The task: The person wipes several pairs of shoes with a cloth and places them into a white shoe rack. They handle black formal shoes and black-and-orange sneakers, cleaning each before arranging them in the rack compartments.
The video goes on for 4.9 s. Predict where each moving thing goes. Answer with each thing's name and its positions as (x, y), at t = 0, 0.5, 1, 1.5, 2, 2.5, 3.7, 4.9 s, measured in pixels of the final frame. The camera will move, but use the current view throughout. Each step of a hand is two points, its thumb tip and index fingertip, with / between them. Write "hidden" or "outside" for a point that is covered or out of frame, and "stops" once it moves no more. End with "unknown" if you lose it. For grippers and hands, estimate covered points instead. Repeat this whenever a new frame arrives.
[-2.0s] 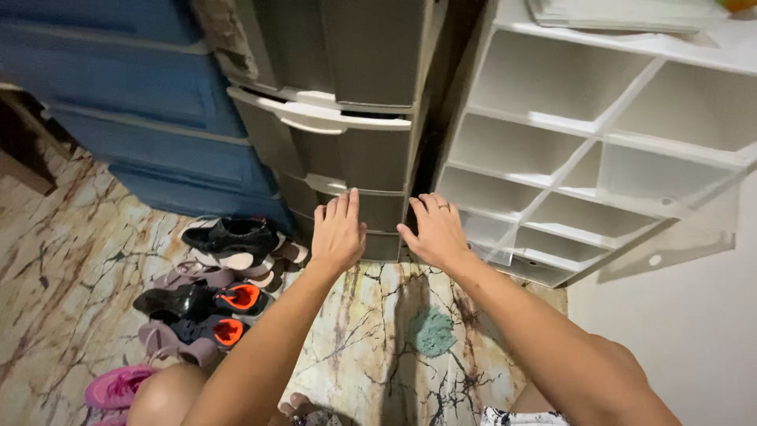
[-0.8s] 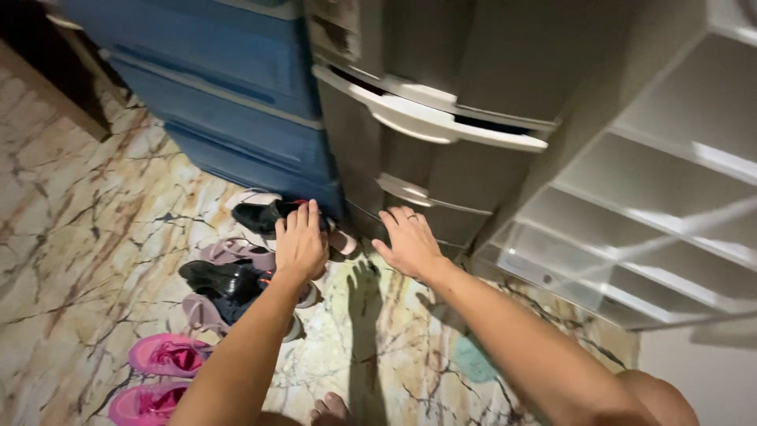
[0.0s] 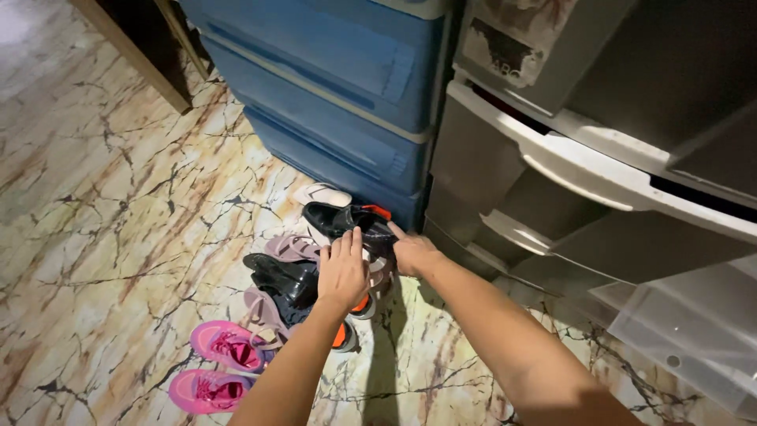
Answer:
black leather dress shoe: (350, 225) (392, 248) (515, 340) (597, 390) (647, 425) outside outside outside
light green cloth: (553, 425) (553, 425) (553, 425) (553, 425) (553, 425) (557, 398) outside outside
left hand: (366, 264)/(355, 228) (388, 283)/(392, 237) (509, 341)/(526, 341) (587, 398)/(602, 405) (605, 398)/(626, 388) (537, 398)/(534, 380) (747, 317)/(748, 308) outside
right hand: (405, 263)/(399, 249) (420, 274)/(404, 248) (511, 314)/(509, 325) (584, 359)/(582, 363) outside/(633, 406) outside outside outside

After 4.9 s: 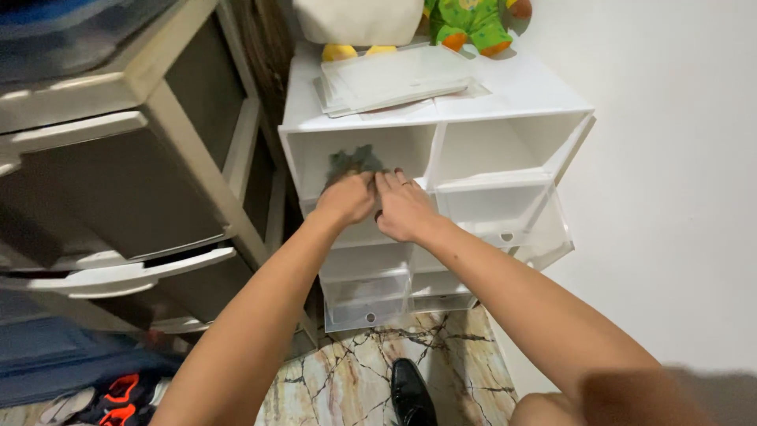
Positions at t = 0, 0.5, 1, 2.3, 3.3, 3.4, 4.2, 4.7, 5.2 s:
black leather dress shoe: (412, 398) (412, 398) (412, 398) (412, 398) (412, 398) (412, 398) (431, 409) (435, 399) (467, 350)
light green cloth: (354, 164) (389, 160) (335, 147) (386, 157) (376, 285) (371, 322) outside (375, 383) (405, 345)
left hand: (371, 184)/(367, 179) (395, 195)/(389, 194) (356, 167)/(354, 137) (385, 181)/(387, 179) (382, 251)/(382, 252) (378, 296)/(379, 298) (375, 409)/(374, 400) (371, 372)/(376, 362) (401, 336)/(401, 319)
right hand: (383, 216)/(382, 172) (395, 214)/(393, 166) (363, 203)/(369, 169) (382, 173)/(395, 162) (402, 292)/(405, 288) (410, 330)/(412, 328) outside (445, 409)/(448, 406) (473, 366)/(475, 357)

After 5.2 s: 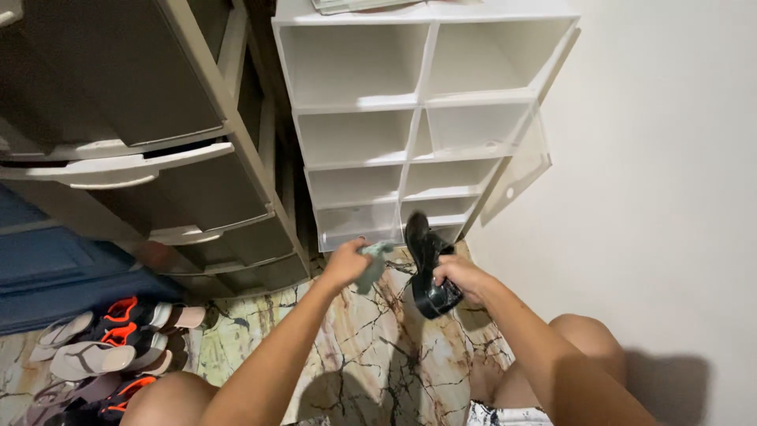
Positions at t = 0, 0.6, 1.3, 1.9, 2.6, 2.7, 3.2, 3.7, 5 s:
black leather dress shoe: (429, 266) (396, 248) (399, 221) (405, 220) (400, 225) (395, 227) (399, 231) (398, 249) (405, 264)
light green cloth: (373, 265) (366, 219) (380, 247) (385, 260) (370, 252) (378, 250) (355, 230) (354, 234) (329, 255)
left hand: (369, 259)/(370, 246) (365, 238)/(370, 210) (375, 268)/(380, 245) (380, 273)/(388, 257) (365, 263)/(373, 246) (371, 258)/(380, 240) (357, 253)/(372, 228) (364, 242)/(382, 216) (318, 229)/(324, 219)
right hand: (436, 283)/(439, 276) (395, 289)/(392, 285) (398, 268)/(399, 263) (403, 264)/(405, 256) (400, 297)/(397, 281) (400, 300)/(397, 288) (407, 305)/(401, 288) (401, 303)/(399, 299) (406, 272)/(406, 267)

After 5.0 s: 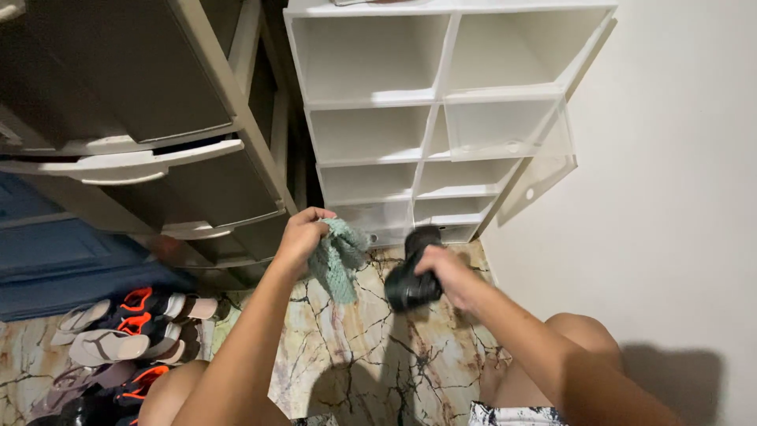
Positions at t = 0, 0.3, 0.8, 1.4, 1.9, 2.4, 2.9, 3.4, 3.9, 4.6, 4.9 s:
black leather dress shoe: (415, 272) (424, 261) (424, 244) (452, 257) (428, 251) (416, 252) (385, 234) (385, 164) (391, 99) (399, 64) (400, 73)
light green cloth: (337, 257) (358, 255) (409, 276) (412, 238) (396, 316) (376, 349) stops
left hand: (327, 229)/(334, 219) (353, 236)/(360, 225) (404, 284)/(405, 266) (409, 234)/(411, 217) (392, 312)/(397, 295) (375, 305)/(376, 296) (381, 263)/(368, 248) (359, 185)/(359, 165) (364, 82)/(377, 97) (379, 79)/(380, 64) (380, 101)/(384, 75)
right hand: (416, 276)/(417, 271) (438, 239)/(424, 240) (446, 210)/(439, 208) (426, 235)/(411, 232) (408, 248)/(420, 236) (406, 308)/(407, 287) (405, 305)/(392, 282) (380, 253)/(423, 203) (382, 152)/(428, 116) (394, 92)/(434, 82) (402, 113)/(427, 89)

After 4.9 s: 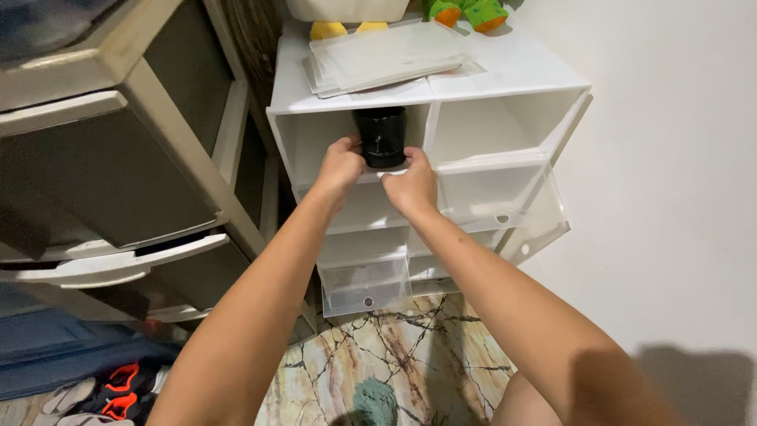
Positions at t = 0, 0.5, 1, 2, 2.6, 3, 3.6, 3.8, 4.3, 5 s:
black leather dress shoe: outside outside outside outside outside outside outside outside outside (302, 403)
left hand: (361, 164)/(365, 137) (363, 171)/(355, 137) (348, 237)/(355, 215) (267, 327)/(251, 304) outside/(127, 425) outside outside outside outside/(142, 419) (300, 395)/(299, 373)
right hand: (384, 174)/(408, 149) (376, 181)/(402, 149) (366, 242)/(370, 239) (281, 324)/(285, 297) (189, 398)/(183, 358) (166, 409)/(158, 375) (161, 412)/(155, 381) (162, 411)/(155, 381) (177, 406)/(162, 381) (302, 391)/(281, 356)

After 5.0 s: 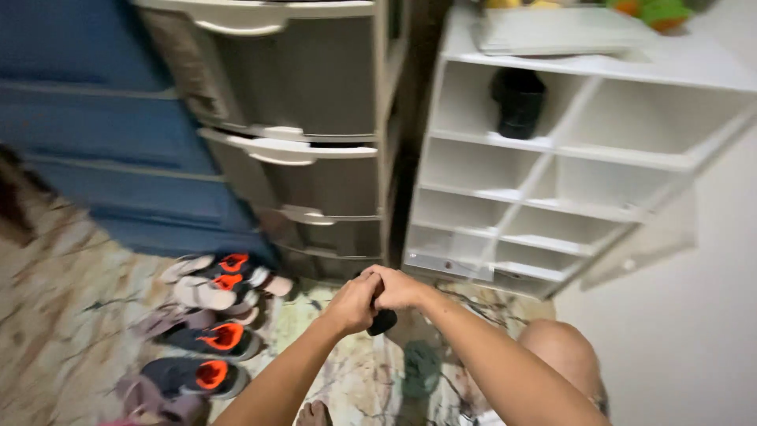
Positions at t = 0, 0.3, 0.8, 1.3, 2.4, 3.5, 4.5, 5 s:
black leather dress shoe: (377, 311) (411, 315) (477, 328) (480, 311) (494, 323) (488, 265) (457, 244) (441, 259)
light green cloth: (420, 368) (420, 368) (420, 368) (422, 353) (407, 363) (458, 264) (418, 243) (393, 218)
left hand: (373, 308)/(377, 291) (408, 315)/(413, 293) (405, 319)/(415, 313) (412, 349)/(411, 338) (409, 341)/(408, 336) (458, 244)/(458, 243) (419, 242)/(413, 217) (401, 225)/(389, 213)
right hand: (373, 308)/(361, 275) (410, 316)/(404, 295) (478, 339)/(484, 326) (485, 336)/(488, 322) (489, 337)/(497, 320) (493, 306)/(498, 279) (465, 296)/(472, 272) (474, 318)/(467, 301)

